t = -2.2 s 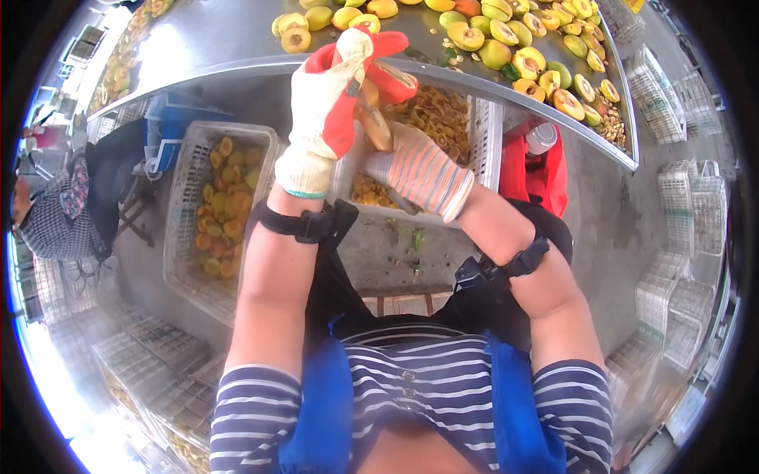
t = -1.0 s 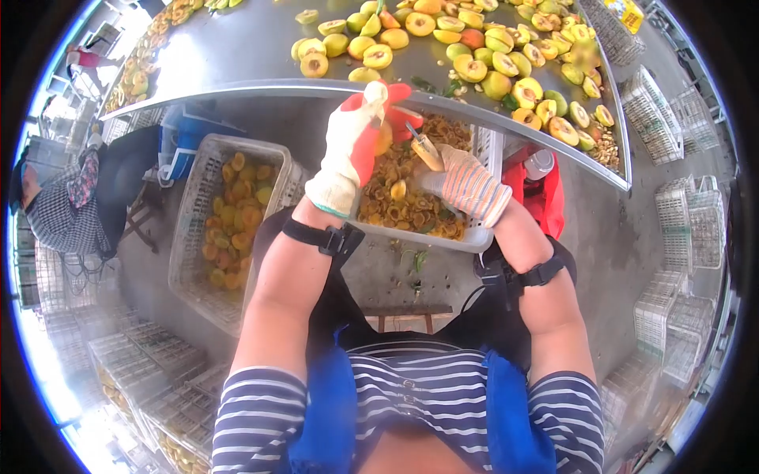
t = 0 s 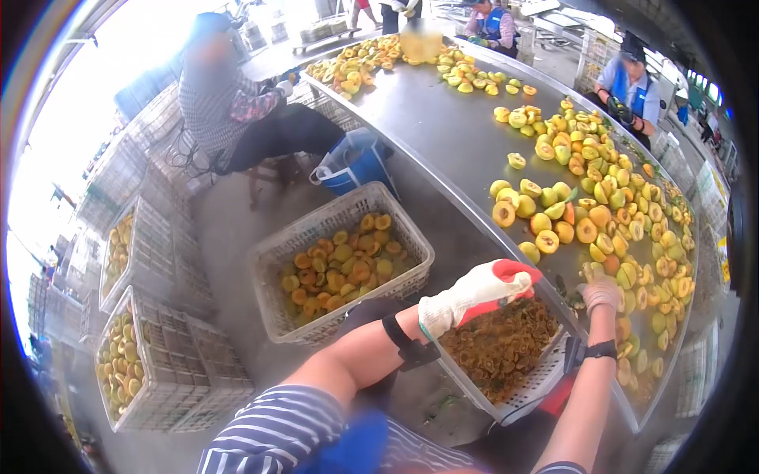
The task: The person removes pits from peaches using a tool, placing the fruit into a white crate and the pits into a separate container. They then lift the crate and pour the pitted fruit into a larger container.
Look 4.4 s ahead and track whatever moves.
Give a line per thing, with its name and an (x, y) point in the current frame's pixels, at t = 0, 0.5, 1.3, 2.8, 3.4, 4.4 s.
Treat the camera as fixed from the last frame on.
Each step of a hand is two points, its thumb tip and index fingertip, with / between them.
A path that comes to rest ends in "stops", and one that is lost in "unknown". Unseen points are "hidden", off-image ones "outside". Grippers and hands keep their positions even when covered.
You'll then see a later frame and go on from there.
wooden-handled pitting tool: (589, 277) (574, 298) (460, 404) (308, 432) (303, 436) (307, 421)
peach half: hidden hidden outside (235, 445) (227, 433) (243, 405)
left hand: (529, 279)/(533, 276) (531, 324)/(538, 285) outside (168, 413)/(210, 401) (161, 394)/(187, 382) (178, 353)/(213, 351)
right hand: (581, 288)/(591, 265) (539, 296)/(563, 264) (429, 399)/(447, 367) (274, 429)/(300, 394) (263, 435)/(295, 385) (284, 418)/(302, 395)

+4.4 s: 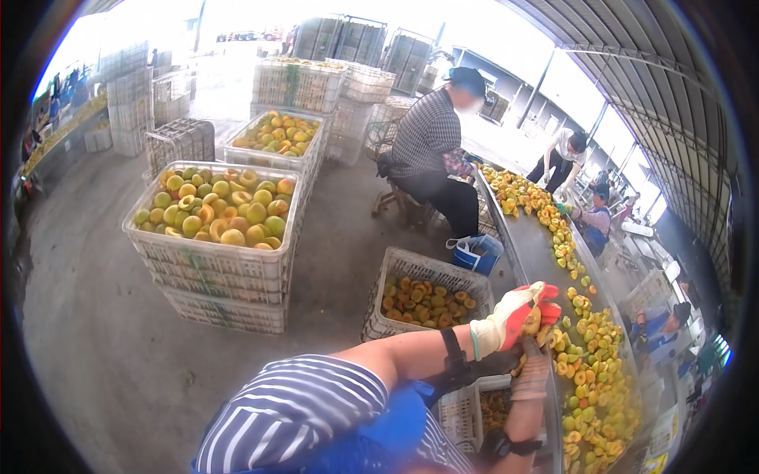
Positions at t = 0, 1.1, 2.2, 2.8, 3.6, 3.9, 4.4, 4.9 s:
wooden-handled pitting tool: (529, 344) (549, 338) (548, 339) (561, 347) (564, 390) (554, 397) (551, 387) (550, 386)
peach half: (533, 319) (370, 106) (316, 72) (627, 237) (576, 377) (575, 382) (571, 375) (566, 377)
left hand: (541, 284)/(553, 293) (342, 74)/(359, 66) (295, 47)/(309, 40) (661, 189)/(667, 203) (594, 357)/(593, 369) (590, 365)/(589, 375) (590, 366)/(582, 380) (582, 371)/(576, 385)
right hand: (528, 336)/(529, 333) (533, 345)/(537, 339) (531, 349)/(537, 341) (545, 360)/(549, 348) (556, 392)/(562, 395) (547, 397)/(551, 401) (543, 385)/(540, 386) (541, 385)/(536, 386)

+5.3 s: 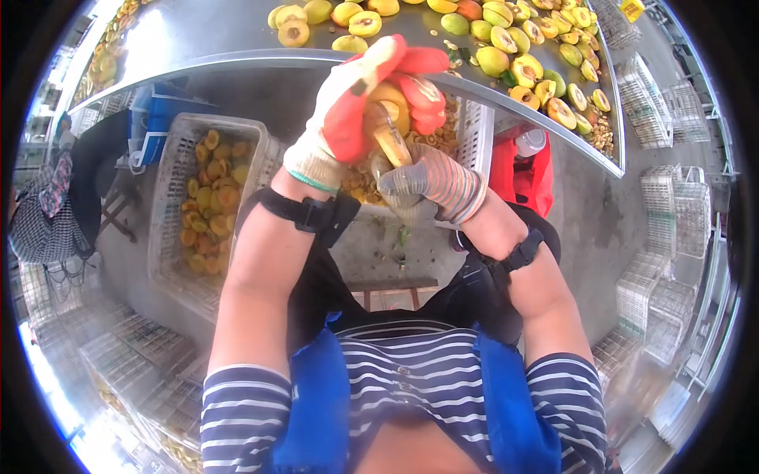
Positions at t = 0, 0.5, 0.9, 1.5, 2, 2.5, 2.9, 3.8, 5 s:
wooden-handled pitting tool: (389, 141) (420, 137) (452, 112) (460, 101) (485, 74) (512, 33) (432, 77) (408, 122) (435, 148)
peach half: (388, 109) (382, 96) (403, 109) (407, 132) hidden hidden hidden hidden hidden
peach half: (492, 60) (492, 60) (492, 60) (492, 60) (492, 60) (486, 56) (398, 97) (399, 95) (392, 93)
left hand: (398, 46)/(441, 73) (361, 33)/(406, 39) (390, 52)/(419, 53) (404, 68)/(435, 84) (191, 43)/(198, 28) (362, 28)/(386, 27) (397, 65)/(411, 49) (382, 52)/(400, 48) (377, 35)/(413, 44)
right hand: (380, 187)/(373, 177) (408, 177)/(408, 172) (419, 138)/(423, 123) (437, 120)/(454, 109) (489, 95)/(498, 87) (486, 53)/(492, 42) (413, 101)/(438, 76) (394, 144)/(398, 132) (423, 178)/(426, 176)

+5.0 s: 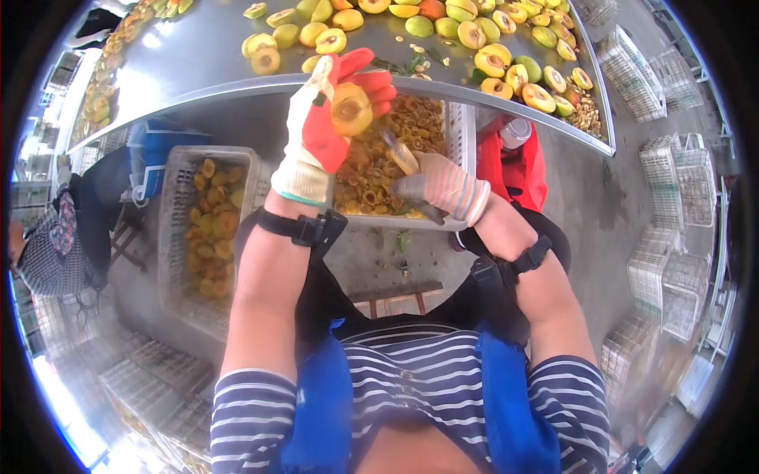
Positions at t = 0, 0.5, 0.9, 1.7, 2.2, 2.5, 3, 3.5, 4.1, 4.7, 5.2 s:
wooden-handled pitting tool: (402, 155) (423, 112) (497, 40) (384, 120) (360, 136) (360, 142) (358, 149) (365, 161) (396, 139) (336, 124) (318, 160)
peach half: (350, 109) (280, 154) hidden hidden hidden hidden hidden hidden hidden hidden hidden
peach half: (490, 63) (490, 63) (488, 63) (342, 105) (343, 111) (355, 113) (363, 120) (362, 121) (297, 125) (289, 168) (327, 135)
left hand: (325, 57)/(366, 57) (261, 95)/(283, 93) (255, 60)/(266, 45) (289, 65)/(339, 51) (298, 65)/(338, 63) (331, 58)/(368, 57) (352, 61)/(385, 73) (343, 64)/(392, 77) (254, 91)/(290, 75) (257, 137)/(291, 111) (290, 128)/(323, 92)
right hand: (392, 186)/(398, 184) (408, 132)/(425, 110) (490, 51)/(500, 43) (366, 143)/(385, 110) (351, 157)/(357, 144) (339, 177)/(341, 170) (350, 190)/(340, 181) (359, 203)/(363, 204) (373, 170)/(383, 141) (339, 175)/(327, 171) (310, 172)/(319, 157)

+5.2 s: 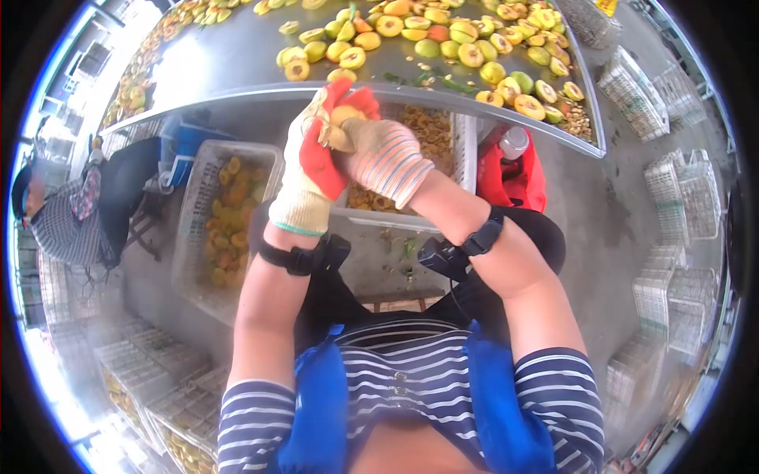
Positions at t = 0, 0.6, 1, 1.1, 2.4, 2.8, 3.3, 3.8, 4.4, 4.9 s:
wooden-handled pitting tool: (337, 137) (493, 73) (468, 53) (414, 69) (375, 136) (373, 143) (497, 77) (511, 61) (495, 62) (482, 62)
peach half: (490, 100) (490, 100) (449, 80) (387, 94) (366, 107) (370, 114) (327, 129) hidden hidden hidden
left hand: (320, 101)/(344, 83) (188, 133)/(190, 126) (336, 62)/(357, 51) (348, 71)/(369, 58) (365, 66)/(390, 75) (362, 69)/(403, 84) (333, 89)/(342, 103) (265, 78)/(267, 68) (316, 102)/(332, 103) (318, 79)/(335, 72)
right hand: (330, 145)/(337, 137) (487, 91)/(494, 86) (441, 78)/(455, 67) (395, 88)/(411, 73) (365, 167)/(359, 154) (364, 176)/(363, 171) (498, 92)/(497, 79) (499, 74)/(514, 70) (501, 77)/(493, 56) (482, 73)/(487, 61)

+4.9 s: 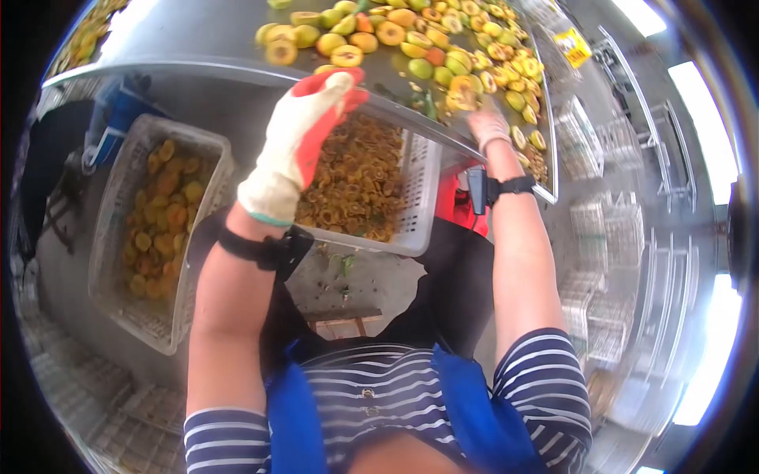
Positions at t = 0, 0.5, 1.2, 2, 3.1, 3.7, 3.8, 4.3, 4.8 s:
wooden-handled pitting tool: (472, 100) (461, 111) (468, 115) (542, 260) (416, 203) (455, 183) (507, 210) (487, 261) (473, 258)
white crate of peach pits: (358, 180) (358, 180) (358, 180) (358, 180) (347, 185) (343, 187) (343, 194) (334, 191) (334, 191)
left hand: (342, 80)/(354, 76) (358, 86)/(369, 87) (320, 91)/(336, 86) (453, 140)/(445, 137) (333, 262)/(318, 252) (329, 266)/(320, 257) (349, 262)/(338, 254) (286, 208)/(304, 193) (331, 210)/(333, 201)
right hand: (470, 111)/(476, 99) (461, 120)/(469, 115) (458, 122)/(471, 117) (530, 266)/(538, 260) (413, 212)/(419, 211) (454, 212)/(457, 205) (491, 229)/(491, 221) (467, 275)/(467, 273) (458, 267)/(458, 265)

